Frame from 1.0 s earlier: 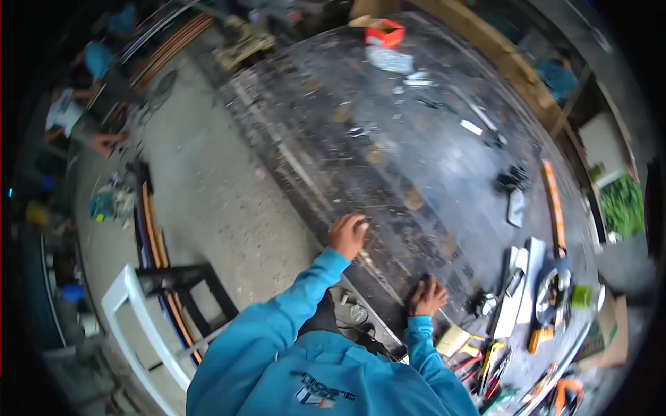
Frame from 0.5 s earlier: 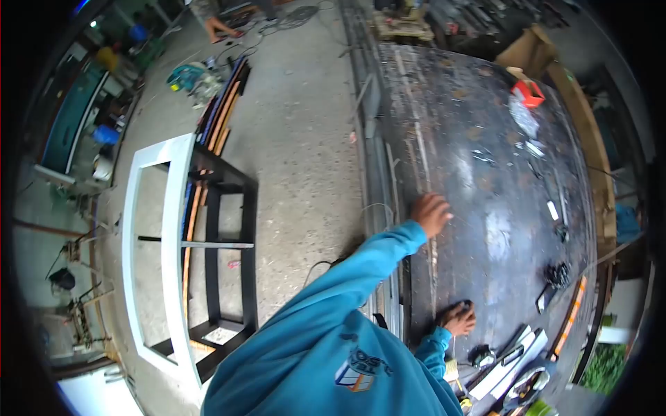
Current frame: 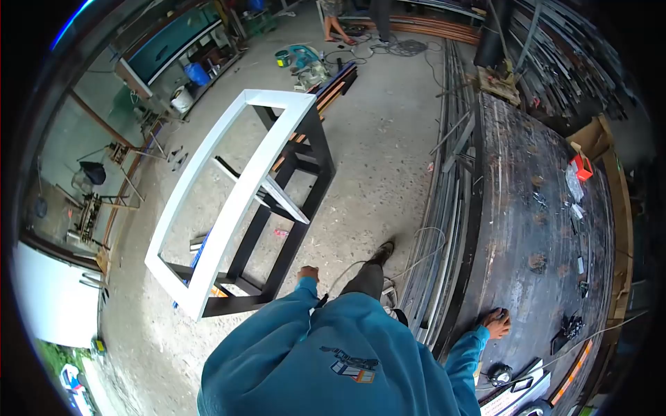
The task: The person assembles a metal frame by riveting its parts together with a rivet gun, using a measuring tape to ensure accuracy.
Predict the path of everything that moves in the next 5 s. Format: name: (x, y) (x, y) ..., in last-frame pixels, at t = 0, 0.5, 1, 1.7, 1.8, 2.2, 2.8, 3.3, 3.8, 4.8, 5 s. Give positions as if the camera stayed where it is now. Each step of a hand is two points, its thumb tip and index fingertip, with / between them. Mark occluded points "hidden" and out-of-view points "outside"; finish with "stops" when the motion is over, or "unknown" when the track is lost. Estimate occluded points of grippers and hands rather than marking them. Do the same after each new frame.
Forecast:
white and black aluminum frame: (250, 196) (250, 196) (250, 196) (247, 198) (246, 199) (237, 187) (233, 152) (229, 126) (242, 117) (242, 133) (244, 121)
left hand: (320, 271)/(316, 273) (322, 261)/(321, 262) (263, 227)/(272, 228) (200, 303)/(214, 303) (200, 298)/(212, 300) (169, 247)/(174, 250) (157, 139)/(158, 142) (184, 70)/(178, 81) (196, 52)/(187, 57) (186, 157)/(182, 172) (176, 122)/(177, 127)
right hand: (500, 309)/(506, 311) (503, 310)/(510, 312) (344, 186)/(348, 186) (220, 210)/(230, 206) (217, 214)/(229, 210) (195, 177)/(213, 173) (216, 100)/(230, 105) (243, 70)/(251, 79) (240, 56)/(252, 68) (245, 52)/(255, 61) (241, 53)/(250, 61)

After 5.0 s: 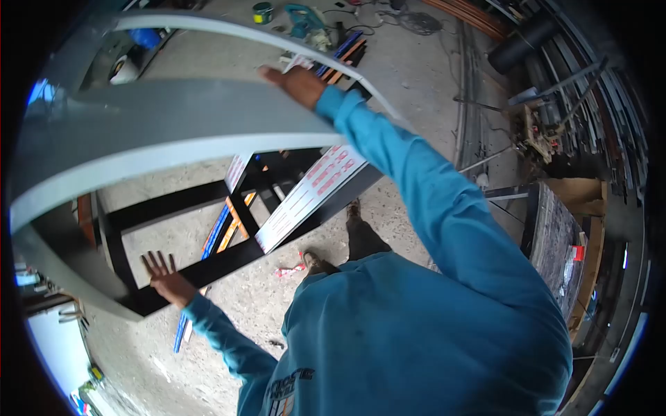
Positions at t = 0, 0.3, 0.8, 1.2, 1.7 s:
white and black aluminum frame: (234, 156) (265, 145) (260, 119) (238, 134) (202, 141)
left hand: (148, 281)/(143, 258) (129, 152)/(111, 148) (148, 107)/(133, 112) (132, 167)/(114, 182) (152, 262)/(161, 270)
right hand: (263, 74)/(277, 88) (261, 65)/(279, 97) (287, 72)/(297, 108) (293, 28)/(305, 58) (271, 59)/(277, 80)

